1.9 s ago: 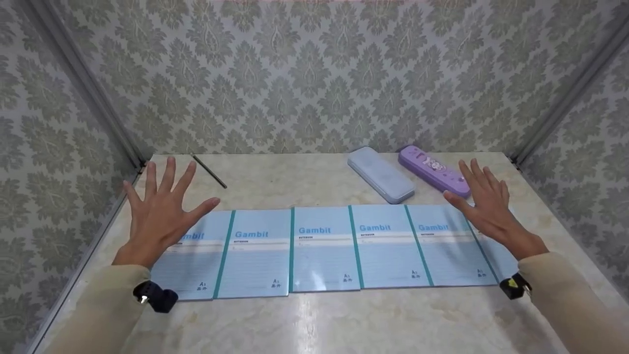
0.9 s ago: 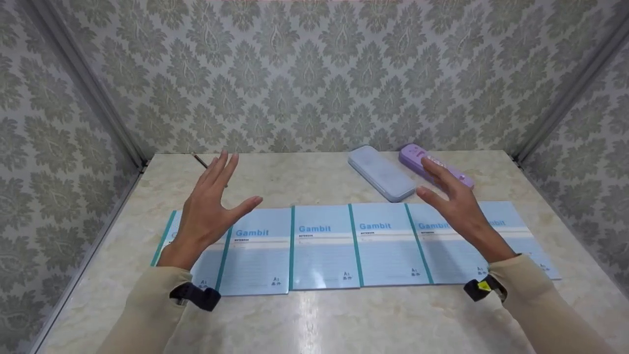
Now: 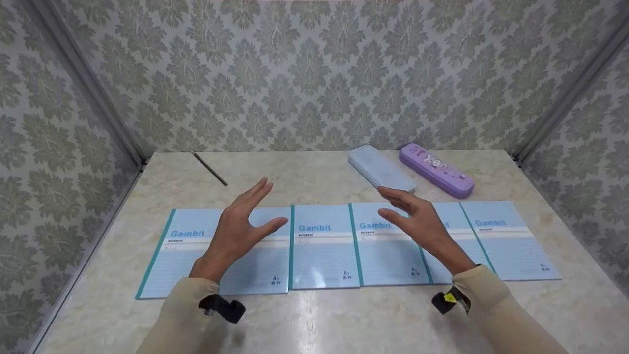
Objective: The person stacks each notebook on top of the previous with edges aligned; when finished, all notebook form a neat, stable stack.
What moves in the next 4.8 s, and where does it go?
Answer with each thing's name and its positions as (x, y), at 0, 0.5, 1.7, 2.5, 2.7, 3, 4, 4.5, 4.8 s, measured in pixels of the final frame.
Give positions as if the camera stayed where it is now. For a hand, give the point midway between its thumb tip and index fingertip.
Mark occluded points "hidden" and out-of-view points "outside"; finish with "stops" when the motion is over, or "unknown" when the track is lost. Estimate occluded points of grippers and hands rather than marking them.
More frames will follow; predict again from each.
light blue Gambit notebook: (324, 246) (324, 246) (324, 246) (324, 245) (324, 246) (324, 246) (324, 258) (325, 263) (325, 263)
left hand: (273, 200) (287, 218) (298, 251) (298, 252) (298, 253) (299, 254) (299, 266) (299, 271) (298, 271)
right hand: (374, 198) (358, 215) (343, 247) (342, 250) (343, 249) (343, 250) (344, 263) (344, 268) (346, 269)

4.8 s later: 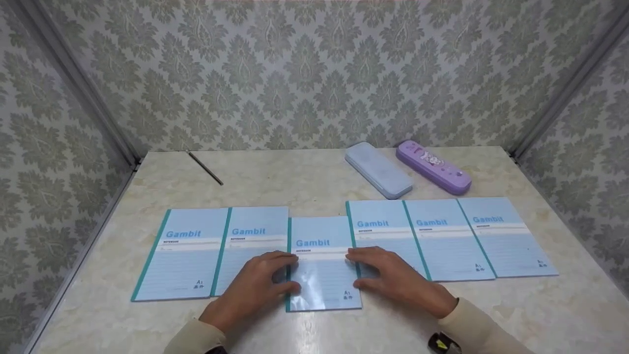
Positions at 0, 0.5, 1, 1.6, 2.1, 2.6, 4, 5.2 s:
light blue Gambit notebook: (322, 263) (322, 262) (323, 262) (323, 261) (323, 260) (324, 257) (351, 233) (385, 234)
left hand: (296, 271) (283, 291) (284, 302) (283, 299) (283, 284) (283, 280) (316, 264) (351, 259)
right hand: (344, 268) (348, 284) (343, 291) (343, 292) (347, 285) (352, 274) (379, 252) (412, 251)

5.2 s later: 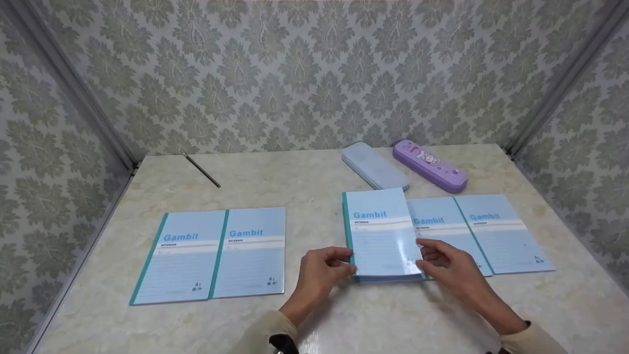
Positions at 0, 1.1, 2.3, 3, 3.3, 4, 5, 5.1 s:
light blue Gambit notebook: (381, 233) (383, 238) (383, 239) (378, 240) (372, 242) (371, 243) (356, 246) (352, 246)
left hand: (348, 259) (354, 266) (352, 264) (352, 263) (345, 265) (343, 274) (327, 277) (324, 278)
right hand: (409, 250) (409, 257) (405, 265) (404, 267) (398, 271) (398, 272) (382, 271) (380, 271)

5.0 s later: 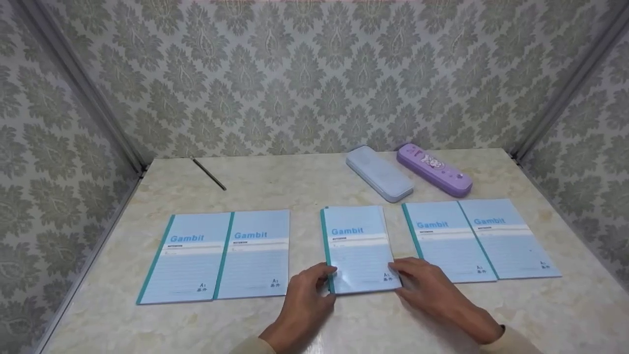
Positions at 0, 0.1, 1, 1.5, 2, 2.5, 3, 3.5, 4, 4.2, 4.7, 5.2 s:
light blue Gambit notebook: (359, 249) (355, 249) (349, 244) (342, 235) (341, 230) stops
left hand: (330, 280) (328, 280) (322, 274) (313, 263) (311, 259) (324, 249) (366, 250) (395, 256) (411, 261) stops
right hand: (386, 275) (383, 274) (376, 271) (367, 261) (366, 255) (390, 251) (426, 247) (455, 253) (468, 259) (470, 262) (461, 269) (460, 270)

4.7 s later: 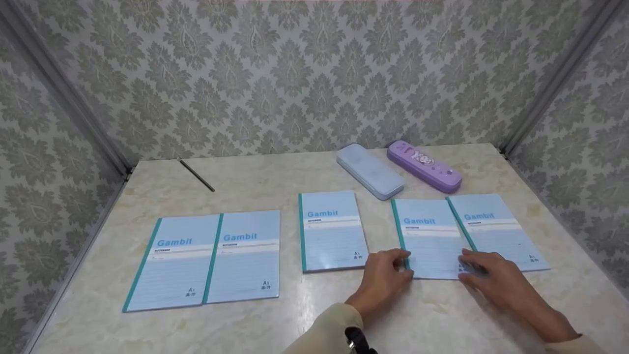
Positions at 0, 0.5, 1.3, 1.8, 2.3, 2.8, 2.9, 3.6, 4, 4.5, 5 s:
light blue Gambit notebook: (431, 238) (432, 236) (431, 240) (429, 240) (417, 230) (384, 225) (378, 224) (343, 220) (332, 222) (332, 226) (331, 228)
left hand: (405, 262) (406, 259) (400, 254) (398, 256) (384, 256) (352, 252) (345, 250) (311, 245) (300, 248) (299, 251) (301, 255)
right hand: (452, 265) (450, 266) (457, 257) (460, 253) (446, 248) (412, 242) (406, 241) (369, 236) (357, 239) (355, 243) (356, 251)

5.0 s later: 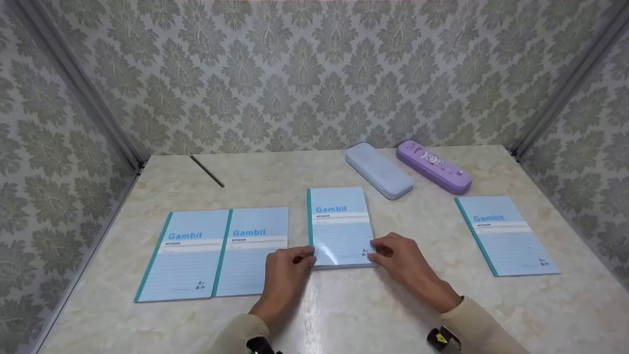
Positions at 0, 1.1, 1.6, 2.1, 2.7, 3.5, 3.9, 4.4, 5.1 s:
left hand: (309, 252) (309, 256) (308, 257) (305, 252) (306, 253) (245, 248) (221, 256) (222, 269) (225, 271)
right hand: (364, 249) (368, 253) (368, 253) (364, 247) (362, 247) (319, 246) (293, 250) (276, 264) (277, 271)

